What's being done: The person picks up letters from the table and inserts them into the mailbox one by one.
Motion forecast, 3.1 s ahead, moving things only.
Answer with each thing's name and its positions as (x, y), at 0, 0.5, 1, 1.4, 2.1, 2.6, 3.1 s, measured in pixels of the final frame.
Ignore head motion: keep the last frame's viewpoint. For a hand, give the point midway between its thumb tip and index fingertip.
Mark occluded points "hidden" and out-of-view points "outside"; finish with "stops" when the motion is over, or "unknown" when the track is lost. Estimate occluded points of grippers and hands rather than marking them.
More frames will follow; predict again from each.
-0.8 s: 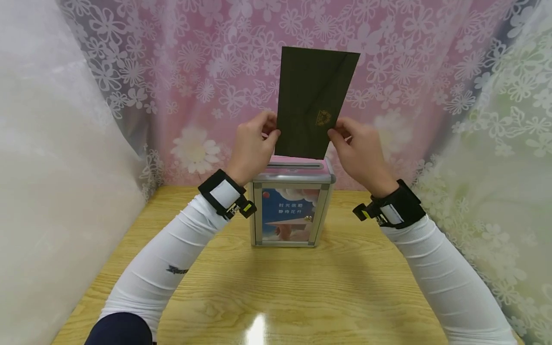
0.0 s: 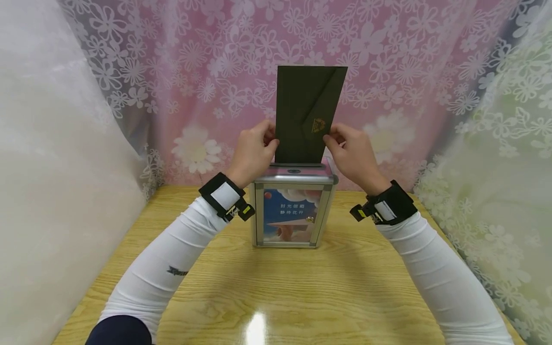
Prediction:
dark green envelope: (305, 118) (299, 121) (299, 135) (301, 140) (295, 152) (294, 161) hidden
left hand: (283, 138) (280, 143) (278, 154) (280, 154) (278, 140) (279, 157) unknown
right hand: (328, 138) (325, 141) (321, 137) (330, 113) (317, 142) (317, 157) unknown

